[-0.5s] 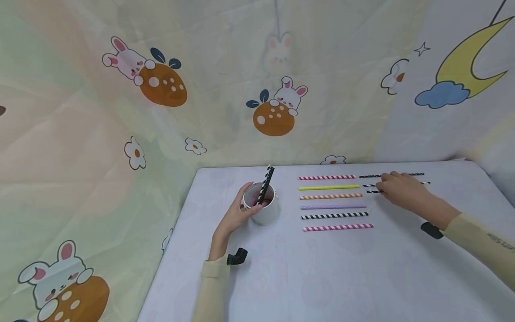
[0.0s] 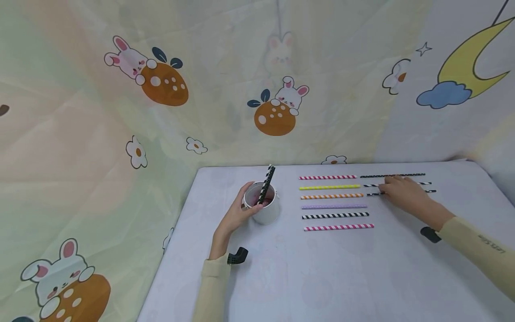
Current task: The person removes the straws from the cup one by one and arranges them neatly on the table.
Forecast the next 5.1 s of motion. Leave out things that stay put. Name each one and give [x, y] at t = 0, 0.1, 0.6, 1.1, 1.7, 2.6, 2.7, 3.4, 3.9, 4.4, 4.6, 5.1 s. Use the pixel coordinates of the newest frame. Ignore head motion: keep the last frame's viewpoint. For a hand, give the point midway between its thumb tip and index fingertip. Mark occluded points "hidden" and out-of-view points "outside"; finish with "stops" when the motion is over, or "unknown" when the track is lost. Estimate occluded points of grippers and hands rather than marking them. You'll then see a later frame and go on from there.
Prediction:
right hand: [388, 195] [388, 194] [388, 196] [385, 194] [360, 178] [327, 174] [322, 174] [284, 181] [272, 182] [268, 181] [269, 181] [273, 174]

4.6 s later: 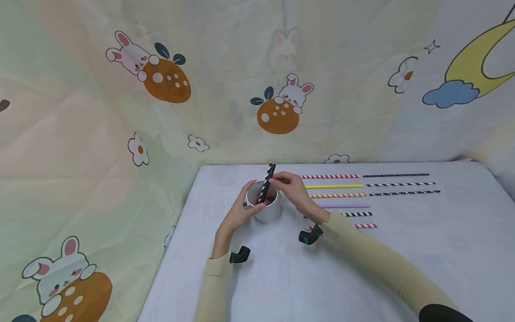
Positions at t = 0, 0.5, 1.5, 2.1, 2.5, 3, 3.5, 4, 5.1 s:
plain black straw: [269, 182] [272, 179] [290, 166] [318, 166] [342, 168] [365, 182] [384, 197] [406, 202] [410, 202]
right hand: [272, 180] [276, 173] [301, 154] [330, 157] [352, 158] [371, 172] [380, 194] [394, 205] [395, 206]

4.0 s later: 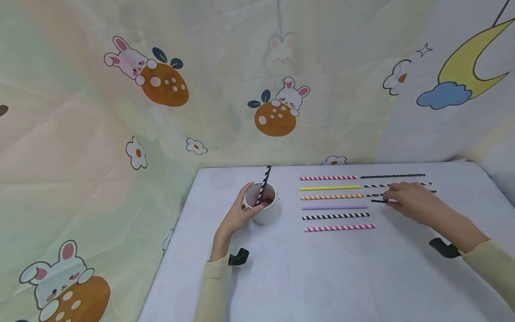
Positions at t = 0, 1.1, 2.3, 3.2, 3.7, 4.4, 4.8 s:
right hand: [390, 205] [392, 207] [387, 204] [354, 189] [334, 177] [296, 176] [279, 179]

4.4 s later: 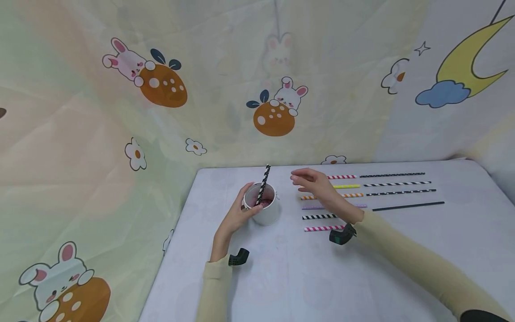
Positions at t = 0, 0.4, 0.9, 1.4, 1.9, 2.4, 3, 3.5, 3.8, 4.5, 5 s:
black straw with tiny white dots: [264, 184] [264, 184] [264, 184] [264, 184] [265, 183] [269, 180] [278, 172] [290, 166] [305, 162] [346, 175] [371, 189]
right hand: [295, 176] [278, 179] [268, 182] [266, 182] [268, 180] [274, 173] [284, 164] [301, 155] [315, 153] [355, 168] [377, 186]

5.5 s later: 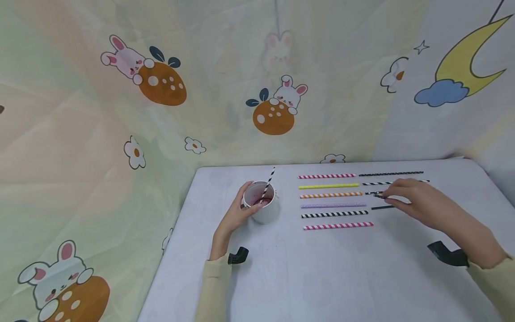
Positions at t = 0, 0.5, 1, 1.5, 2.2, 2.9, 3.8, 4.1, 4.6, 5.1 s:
black straw with tiny white dots: [386, 198] [402, 208] [408, 213] stops
right hand: [389, 205] [390, 214] [394, 216] [395, 217] [394, 217] [393, 217] [392, 215] [392, 215] [386, 211] [367, 199]

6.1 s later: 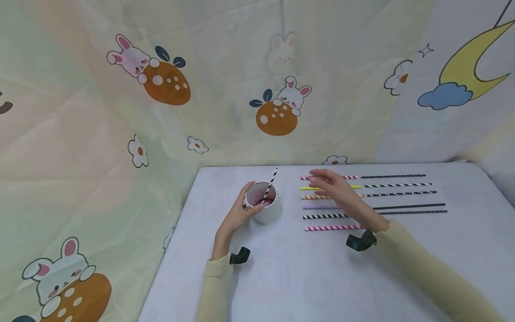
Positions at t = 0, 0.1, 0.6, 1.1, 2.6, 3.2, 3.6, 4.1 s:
white straw with black stripes: [270, 184] [270, 184] [270, 184] [270, 184] [278, 176] [338, 171] [377, 192] [391, 195]
right hand: [313, 177] [308, 177] [285, 179] [273, 183] [288, 167] [346, 165] [375, 188] [384, 201]

